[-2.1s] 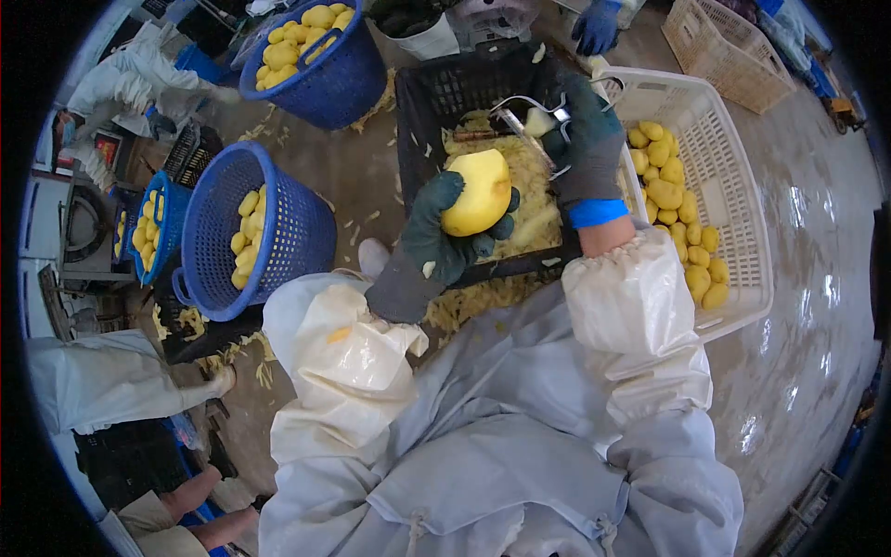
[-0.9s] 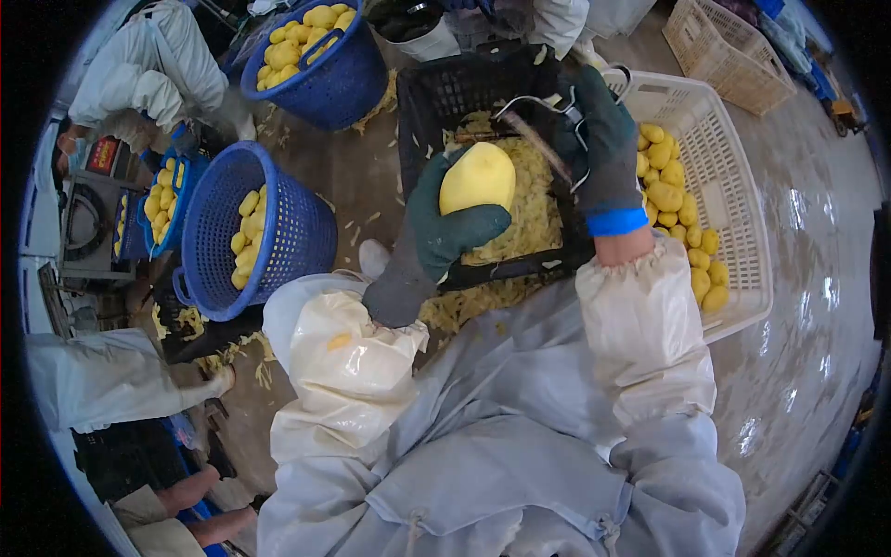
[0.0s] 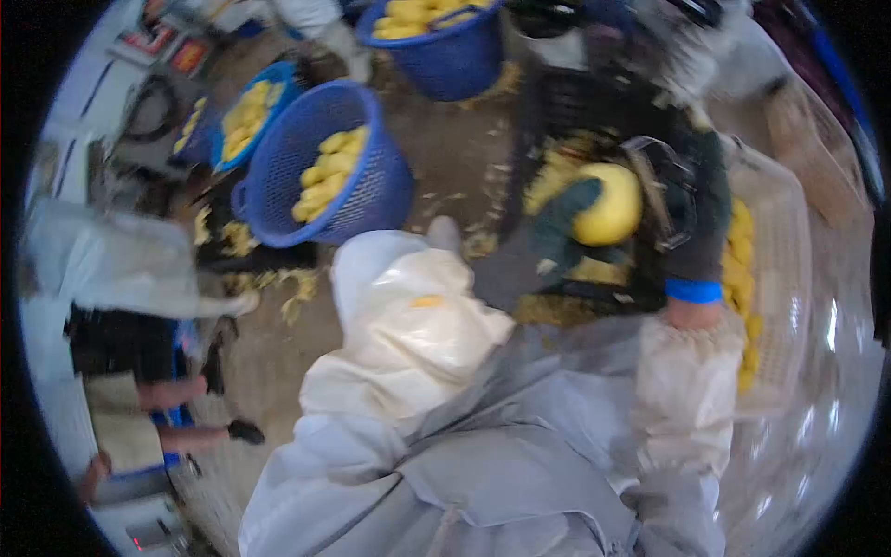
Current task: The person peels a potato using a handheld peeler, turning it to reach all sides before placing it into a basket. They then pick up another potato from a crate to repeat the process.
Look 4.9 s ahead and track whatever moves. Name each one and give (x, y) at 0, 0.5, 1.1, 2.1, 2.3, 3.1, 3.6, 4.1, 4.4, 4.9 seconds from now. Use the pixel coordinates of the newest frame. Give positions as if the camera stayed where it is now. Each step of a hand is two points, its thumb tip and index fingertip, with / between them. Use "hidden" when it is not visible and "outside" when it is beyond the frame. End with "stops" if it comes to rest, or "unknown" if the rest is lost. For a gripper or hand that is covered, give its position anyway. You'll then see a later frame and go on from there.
large yellow potato: (604, 203) (598, 194) (594, 197) (589, 204) (591, 195) (586, 200) (588, 199) (579, 203) (591, 197) (588, 203)
metal wire-handled peeler: (664, 188) (653, 181) (675, 167) (671, 170) (655, 170) (687, 167) (639, 188) (679, 170) (678, 170) (643, 190)
left hand: (589, 177)/(619, 183) (567, 148)/(607, 169) (563, 152)/(616, 182) (565, 150)/(617, 176) (563, 151)/(607, 172) (563, 153)/(606, 177) (554, 150)/(598, 170) (555, 156)/(606, 178) (574, 153)/(622, 182) (561, 166)/(597, 177)
right hand: (679, 166)/(688, 133) (670, 151)/(656, 152) (695, 146)/(682, 154) (692, 144)/(677, 150) (689, 142)/(673, 151) (687, 144)/(679, 149) (659, 149)/(642, 156) (699, 148)/(686, 142) (706, 146)/(690, 149) (659, 150)/(644, 156)

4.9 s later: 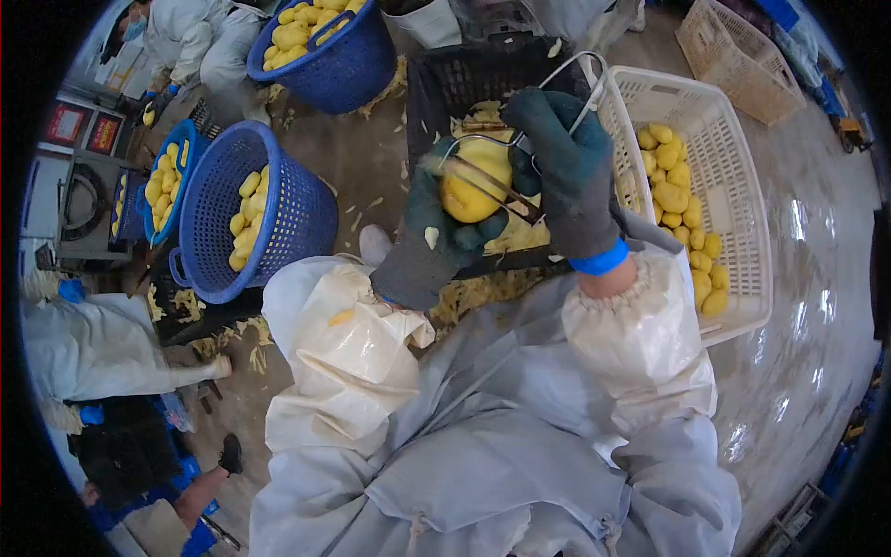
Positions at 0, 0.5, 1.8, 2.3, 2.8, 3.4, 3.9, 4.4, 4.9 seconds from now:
large yellow potato: (476, 180) (476, 179) (484, 173) (495, 179) (488, 175) (486, 175) (485, 171) (492, 169) (500, 193)
metal wire-handled peeler: (523, 150) (521, 149) (535, 120) (550, 129) (581, 116) (547, 124) (539, 131) (539, 133) (532, 136)
left hand: (436, 152)/(481, 150) (437, 137)/(475, 148) (512, 197)/(489, 156) (511, 211)/(474, 148) (515, 202)/(495, 163) (512, 196)/(484, 153) (506, 199)/(493, 165) (499, 176)/(501, 151) (520, 230)/(512, 172)
right hand: (528, 102)/(517, 113) (525, 104)/(515, 111) (551, 91)/(544, 92) (571, 89)/(559, 94) (595, 77)/(579, 86) (574, 86)/(553, 90) (545, 97)/(538, 116) (549, 96)/(539, 109) (544, 99)/(537, 106)

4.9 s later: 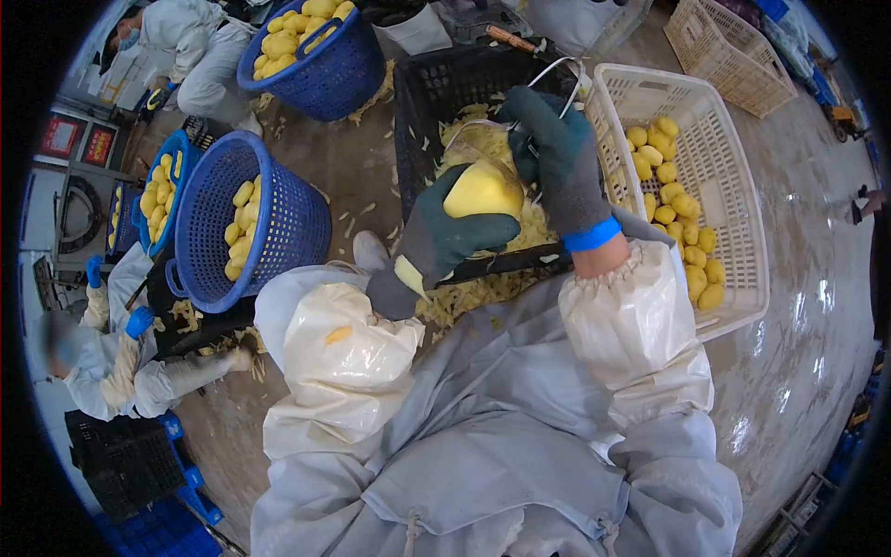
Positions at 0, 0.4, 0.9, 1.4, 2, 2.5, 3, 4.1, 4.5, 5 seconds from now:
large yellow potato: (484, 195) (480, 188) (476, 184) (471, 178) (469, 175) (464, 186) (462, 173) (466, 179) (467, 176) (479, 185)
metal wire-handled peeler: (514, 136) (553, 119) (513, 137) (515, 129) (528, 127) (521, 137) (526, 126) (524, 129) (549, 118) (510, 142)
left hand: (505, 231)/(497, 173) (503, 225)/(499, 175) (502, 209)/(500, 176) (497, 200)/(496, 164) (486, 201)/(482, 164) (472, 190)/(481, 162) (471, 180)/(480, 155) (429, 153)/(480, 154) (419, 146)/(487, 151) (508, 213)/(482, 156)
right hand: (524, 98)/(518, 106) (555, 89)/(544, 88) (527, 96)/(522, 118) (531, 99)/(519, 103) (541, 90)/(531, 102) (548, 101)/(532, 99) (554, 85)/(538, 102) (551, 89)/(540, 111) (567, 79)/(556, 97) (518, 105)/(507, 117)

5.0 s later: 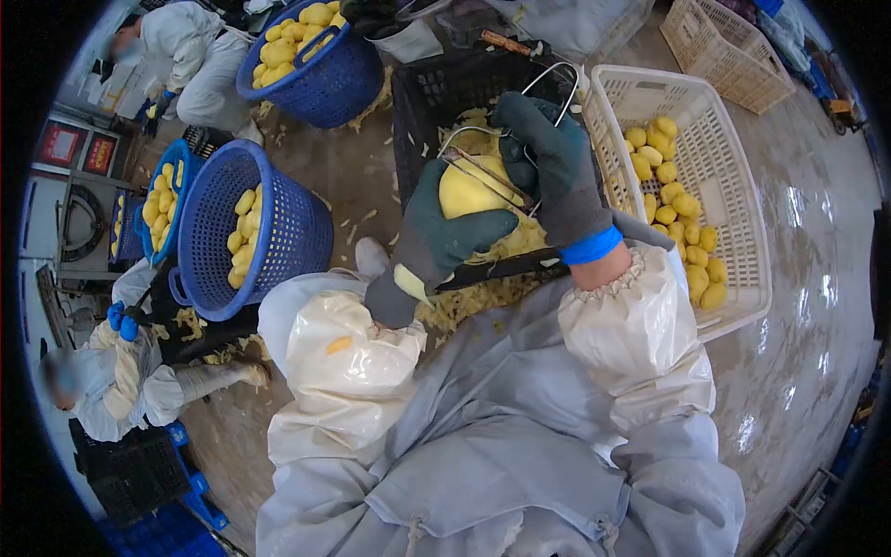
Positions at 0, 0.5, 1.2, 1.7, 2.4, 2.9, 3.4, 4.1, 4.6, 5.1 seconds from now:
large yellow potato: (477, 192) (471, 185) (468, 188) (471, 187) (471, 195) (468, 195) (458, 182) (427, 157) (430, 148) (410, 139)
metal wire-handled peeler: (507, 149) (541, 127) (537, 130) (518, 138) (565, 119) (547, 120) (536, 127) (532, 131) (527, 136) (516, 144)
left hand: (506, 220)/(480, 163) (493, 211)/(486, 170) (435, 163)/(496, 166) (439, 164)/(483, 162) (453, 171)/(494, 168) (427, 160)/(479, 161) (418, 155)/(473, 158) (376, 141)/(449, 134) (434, 168)/(438, 126) (347, 134)/(425, 113)
right hand: (514, 113)/(503, 124) (557, 87)/(547, 92) (560, 91)/(548, 98) (540, 96)/(526, 110) (573, 91)/(562, 93) (555, 85)/(542, 92) (549, 89)/(533, 104) (559, 101)/(534, 105) (554, 93)/(539, 107) (545, 96)/(530, 106)

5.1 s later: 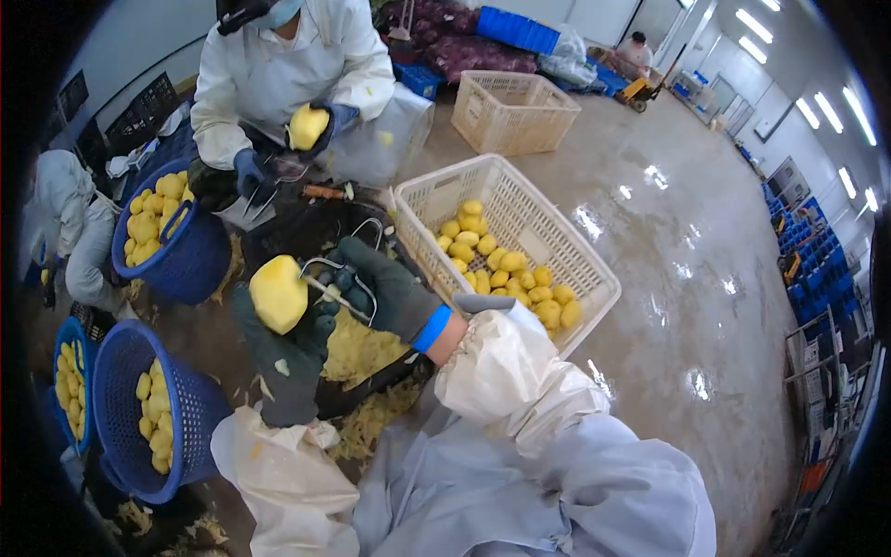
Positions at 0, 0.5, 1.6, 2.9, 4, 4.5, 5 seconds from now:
large yellow potato: (278, 294) (333, 272) (277, 304) (311, 319) stops
metal wire-handled peeler: (344, 277) (384, 242) (343, 257) (357, 247) (349, 256) (351, 257) (361, 251)
left hand: (240, 298)/(282, 274) (292, 257)/(345, 254) (239, 296)/(278, 282) (334, 333)/(300, 297) (339, 332)/(301, 293) (315, 321)/(320, 299) (280, 302)/(323, 296)
right hand: (352, 237)/(345, 248) (400, 213)/(390, 215) (364, 217)/(332, 217) (347, 226)/(340, 234) (354, 230)/(343, 240) (353, 242)/(339, 237) (355, 239)/(348, 236)

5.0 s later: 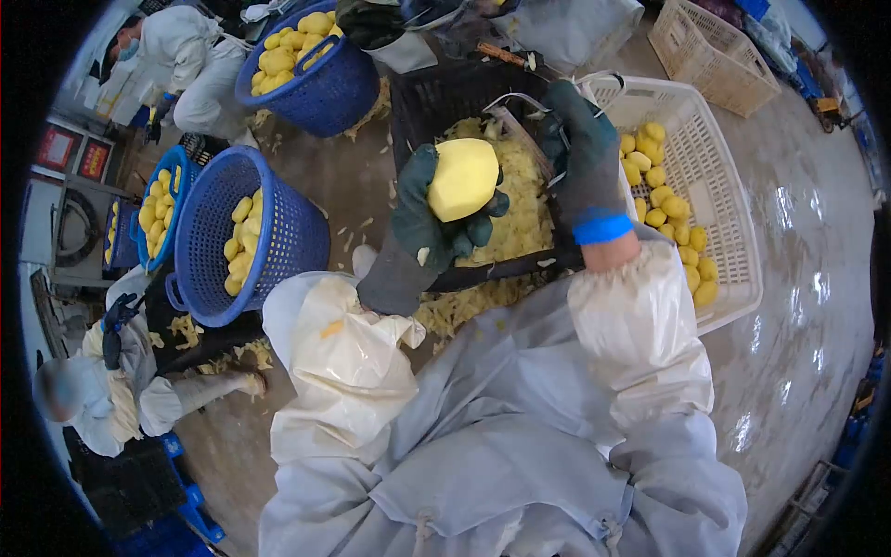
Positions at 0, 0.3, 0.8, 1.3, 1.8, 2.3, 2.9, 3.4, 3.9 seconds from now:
large yellow potato: (462, 178) (458, 178) (465, 166) (483, 191) (474, 179) (468, 175) (454, 175) (471, 165) (485, 186)
metal wire-handled peeler: (548, 123) (518, 132) (549, 122) (514, 146) (546, 126) (539, 128) (531, 126) (510, 149) (523, 142)
left hand: (423, 149)/(481, 159) (419, 147)/(475, 160) (452, 162)/(470, 150) (504, 210)/(497, 174) (503, 204)/(459, 150) (467, 174)/(490, 164) (415, 147)/(484, 171) (470, 166)/(476, 143) (478, 182)/(487, 166)
right hand: (546, 106)/(537, 99) (540, 107)/(529, 110) (560, 96)/(549, 97) (533, 113)/(524, 118) (560, 96)/(542, 101) (557, 102)/(545, 100) (533, 124)/(533, 95) (533, 109)/(516, 117) (541, 103)/(527, 107)

